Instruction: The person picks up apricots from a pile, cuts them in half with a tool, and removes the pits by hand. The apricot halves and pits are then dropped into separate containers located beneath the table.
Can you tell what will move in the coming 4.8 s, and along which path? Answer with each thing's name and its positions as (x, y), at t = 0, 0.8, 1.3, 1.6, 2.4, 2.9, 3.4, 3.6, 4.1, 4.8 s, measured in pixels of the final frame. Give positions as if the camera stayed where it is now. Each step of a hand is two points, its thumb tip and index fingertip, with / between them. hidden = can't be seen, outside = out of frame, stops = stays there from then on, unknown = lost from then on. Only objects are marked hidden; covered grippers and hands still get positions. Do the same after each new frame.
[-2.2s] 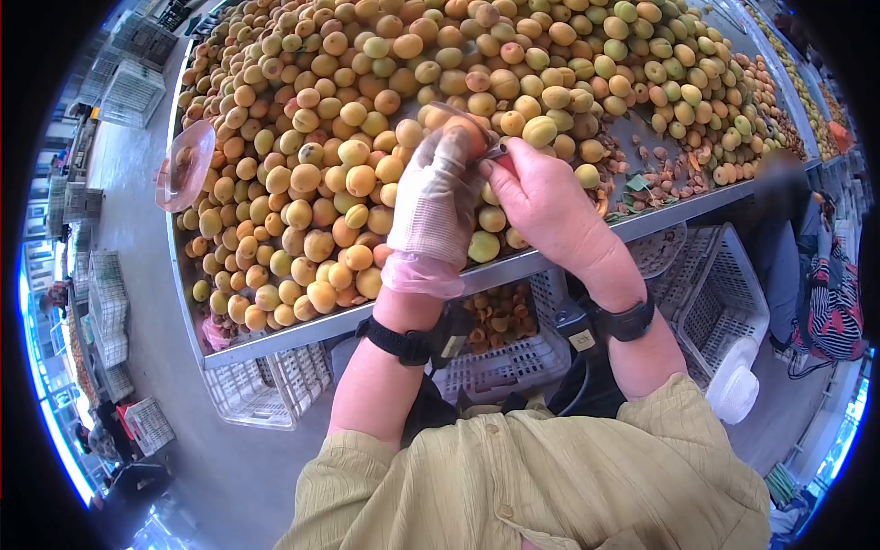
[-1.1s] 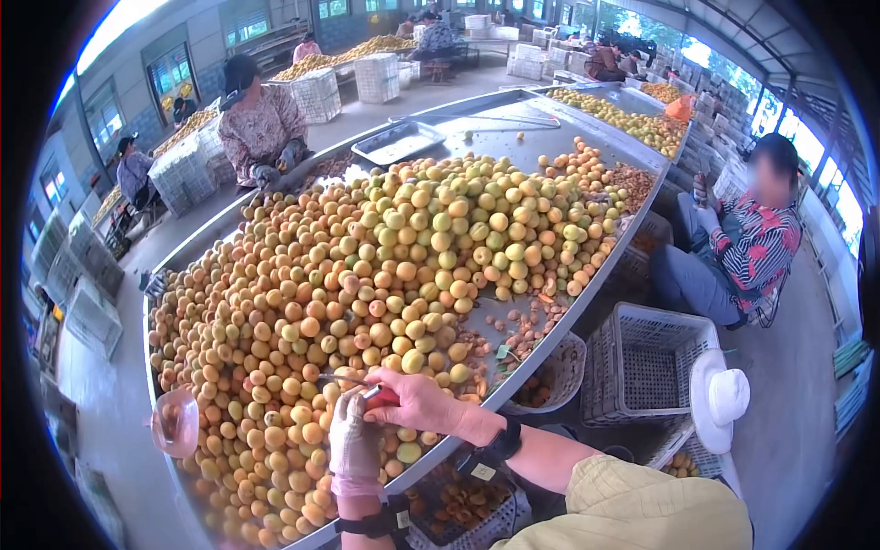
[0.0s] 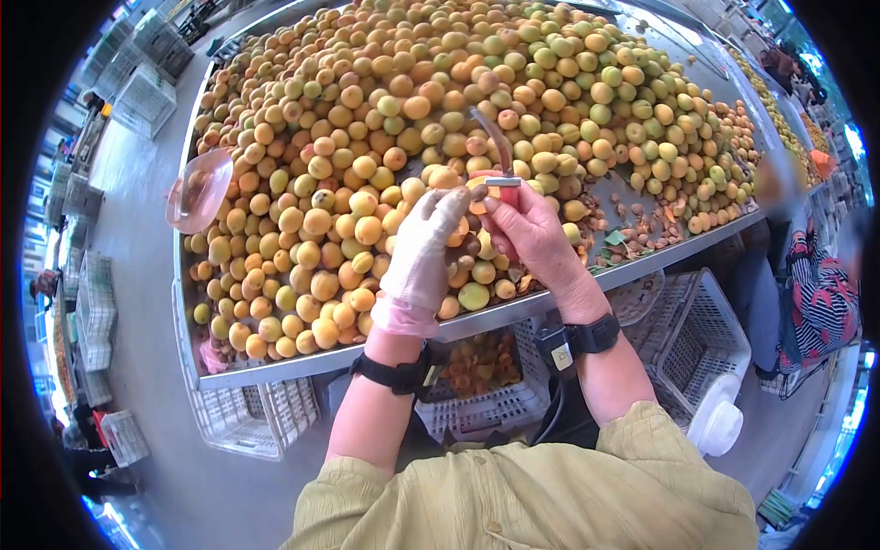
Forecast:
red-handled curved knife: (505, 180) (538, 165) (512, 181) (570, 186) (649, 427) (512, 204) (507, 219) (617, 163) (530, 203) (530, 184)
ripe orange apricot: (477, 194) (506, 182) (471, 202) (390, 201) (422, 200) (437, 203) (472, 225) (465, 223) (517, 212) (610, 218)
left hand: (463, 207)/(470, 195) (408, 179)/(419, 171) (444, 203)/(453, 205) (361, 192)/(383, 182) (388, 187)/(423, 183) (404, 188)/(439, 179) (457, 203)/(484, 195) (451, 207)/(476, 194) (481, 209)/(493, 187) (407, 197)/(423, 190)
right hand: (488, 203)/(476, 188) (519, 186)/(501, 176) (478, 203)/(482, 193) (530, 205)/(506, 192) (641, 459)/(560, 529) (473, 219)/(477, 204) (485, 221)/(499, 208) (591, 165)/(593, 163) (506, 227)/(524, 189) (511, 203)/(530, 177)

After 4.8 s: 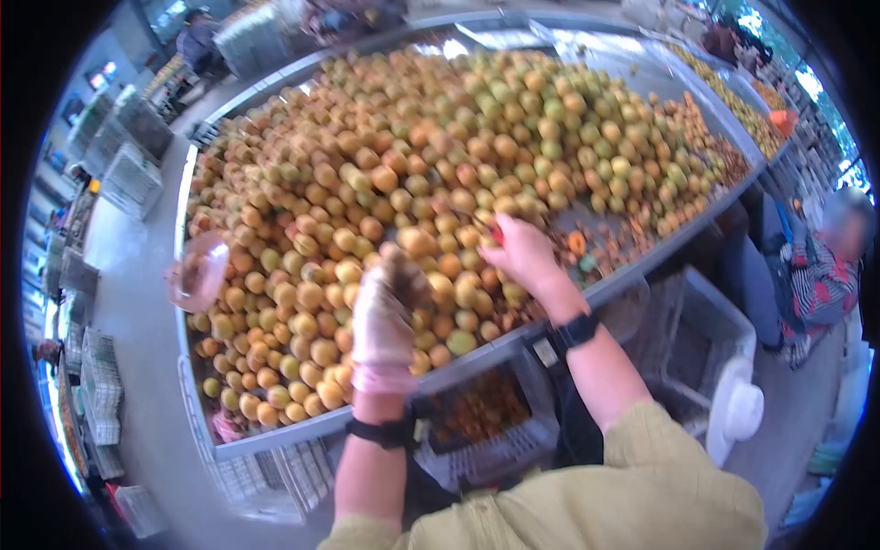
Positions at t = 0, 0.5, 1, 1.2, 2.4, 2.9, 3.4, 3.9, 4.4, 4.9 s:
red-handled curved knife: (494, 230) (520, 207) (451, 250) (450, 256) (454, 270) (440, 275) (440, 282) (451, 279) (443, 276) (441, 280)
yellow apricot: hidden hidden hidden hidden (384, 265) (384, 265) (391, 258) (400, 260) (414, 255) (416, 256)
left hand: (383, 261)/(397, 253) (330, 270)/(344, 262) (300, 287)/(306, 276) (308, 282)/(317, 278) (397, 272)/(380, 245) (390, 271)/(376, 243) (384, 264)/(392, 235) (402, 264)/(408, 243) (399, 261)/(417, 249) (405, 261)/(420, 254)
right hand: (480, 250)/(493, 223) (504, 229)/(521, 199) (452, 267)/(453, 252) (454, 268)/(457, 261) (439, 287)/(457, 277) (423, 297)/(436, 283) (426, 299)/(430, 291) (441, 297)/(444, 284) (432, 290)/(442, 280) (427, 292)/(433, 274)

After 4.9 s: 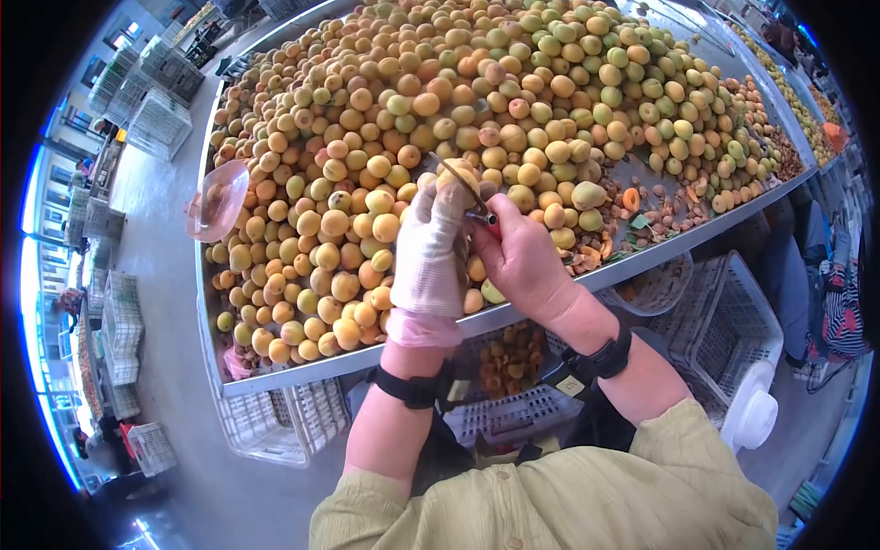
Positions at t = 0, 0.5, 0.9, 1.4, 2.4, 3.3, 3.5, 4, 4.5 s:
red-handled curved knife: (484, 214) (499, 214) (498, 219) (492, 222) (521, 203) (497, 202) (497, 190) (514, 183) (605, 157)
yellow apricot: (458, 183) (458, 179) (461, 179) (453, 182) (414, 181) (465, 203) (458, 205) (442, 208) (488, 222)
left hand: (445, 186)/(463, 182) (441, 181)/(457, 172) (445, 183)/(467, 175) (428, 182)/(468, 178) (383, 181)/(415, 175) (444, 191)/(456, 196) (457, 189)/(462, 198) (397, 177)/(450, 188) (457, 184)/(505, 204)
right hand: (467, 227)/(475, 207) (487, 231)/(504, 225) (483, 231)/(494, 217) (480, 237)/(496, 229) (492, 214)/(505, 208) (465, 212)/(477, 205) (482, 187)/(471, 207) (517, 181)/(493, 224) (591, 133)/(569, 172)

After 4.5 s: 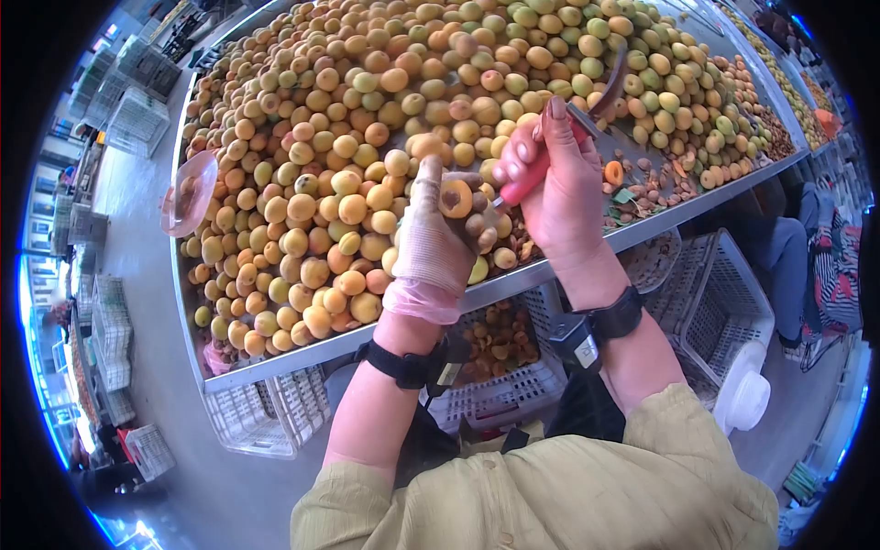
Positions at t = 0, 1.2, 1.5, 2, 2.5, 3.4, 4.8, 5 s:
red-handled curved knife: (580, 121) (575, 128) (588, 129) (590, 134) (567, 124) (616, 126) (544, 117) (556, 116)
yellow apricot: (455, 198) (473, 202) (478, 203) (470, 213) (479, 224) (471, 215) (488, 238) (484, 236)
left hand: (420, 159)/(474, 178) (471, 178)/(484, 192) (451, 169)/(482, 177) (435, 166)/(461, 183) (448, 171)/(477, 199) (441, 158)/(499, 200) (466, 173)/(494, 209) (466, 179)/(494, 212)
right hand: (563, 95)/(539, 139) (557, 106)/(541, 150) (580, 103)/(551, 147) (558, 116)/(535, 145) (543, 109)/(521, 152) (614, 99)/(572, 132) (520, 103)/(511, 147) (547, 99)/(522, 142)

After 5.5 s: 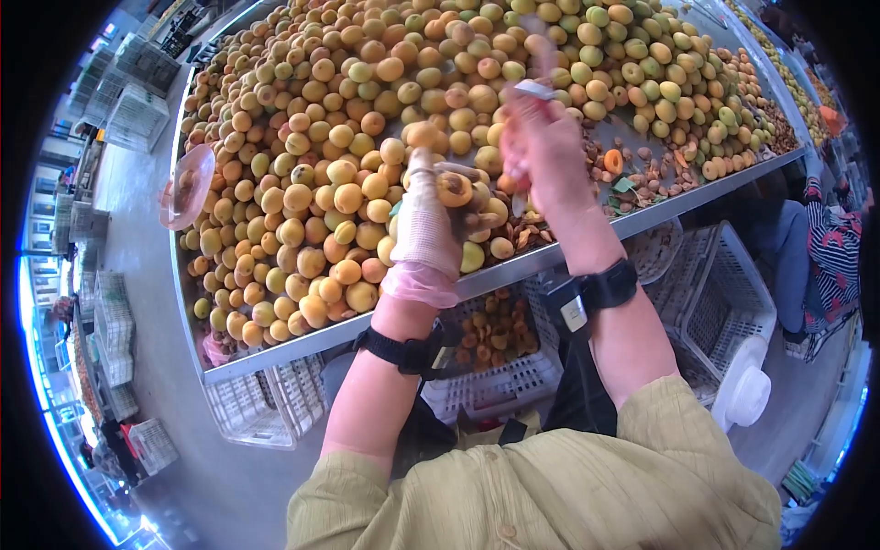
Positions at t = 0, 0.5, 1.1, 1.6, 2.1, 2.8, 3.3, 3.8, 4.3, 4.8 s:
red-handled curved knife: (535, 91) (497, 119) (613, 148) (610, 144) (585, 540) (553, 105) (484, 170) (467, 180) (448, 193) (463, 183)
ripe orange apricot: (613, 161) (613, 161) (609, 163) (564, 190) hidden hidden hidden hidden hidden hidden
yellow apricot: (454, 188) (424, 192) hidden hidden hidden hidden hidden hidden hidden hidden
yellow apricot: hidden hidden hidden hidden hidden (433, 203) (385, 165) (368, 165) (384, 165) (381, 161)
left hand: (417, 146)/(469, 173) (414, 158)/(452, 160) (541, 350)/(537, 331) (509, 272)/(517, 256) (291, 176)/(314, 167) (429, 225)/(434, 187) (389, 172)/(392, 135) (372, 168)/(371, 140) (376, 166)/(400, 140) (384, 161)/(386, 134)
right hand: (511, 87)/(510, 124) (475, 136)/(479, 140) (618, 157)/(612, 147) (573, 200)/(553, 168) outside (540, 108)/(521, 113) (474, 175)/(481, 192) (443, 197)/(463, 198) (425, 207)/(431, 205) (441, 200)/(457, 211)

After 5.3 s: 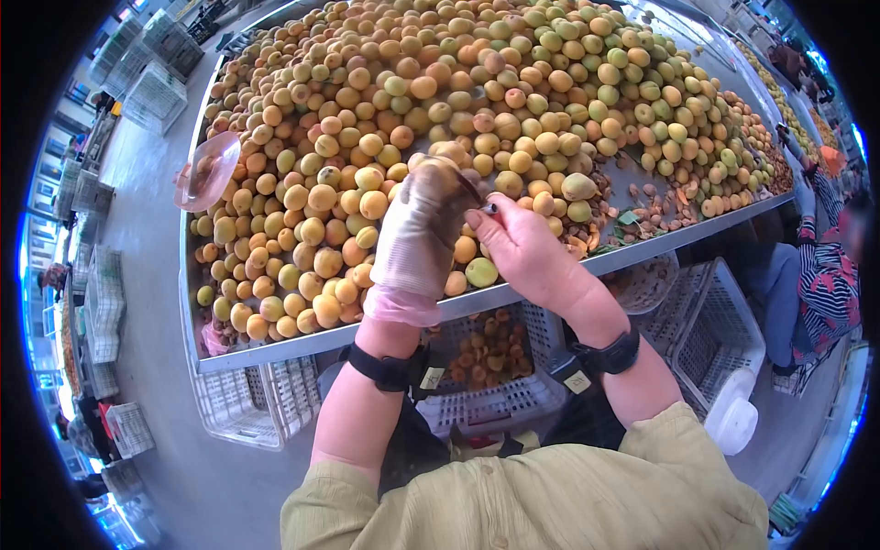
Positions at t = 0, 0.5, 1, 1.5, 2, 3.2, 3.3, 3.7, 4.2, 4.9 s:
red-handled curved knife: (485, 205) (483, 203) (481, 202) (521, 186) (498, 184) (529, 146) (523, 149) (520, 161) (463, 214) (541, 147)
yellow apricot: (443, 168) (448, 175) (455, 174) (412, 157) (471, 196) (471, 180) (468, 180) (462, 184) (457, 170) (433, 185)
left hand: (433, 170)/(455, 161) (426, 165)/(454, 161) (458, 171)/(462, 165) (383, 157)/(418, 152) (443, 168)/(463, 170) (425, 149)/(479, 160) (430, 149)/(480, 155) (446, 164)/(462, 164) (437, 163)/(453, 162) (410, 156)/(433, 161)
right hand: (469, 217)/(476, 225) (470, 211)/(478, 221) (466, 215)/(475, 217) (495, 193)/(502, 205) (478, 194)/(488, 188) (501, 155)/(489, 139) (495, 161)/(487, 145) (486, 178)/(500, 148) (453, 226)/(455, 198) (520, 153)/(515, 159)

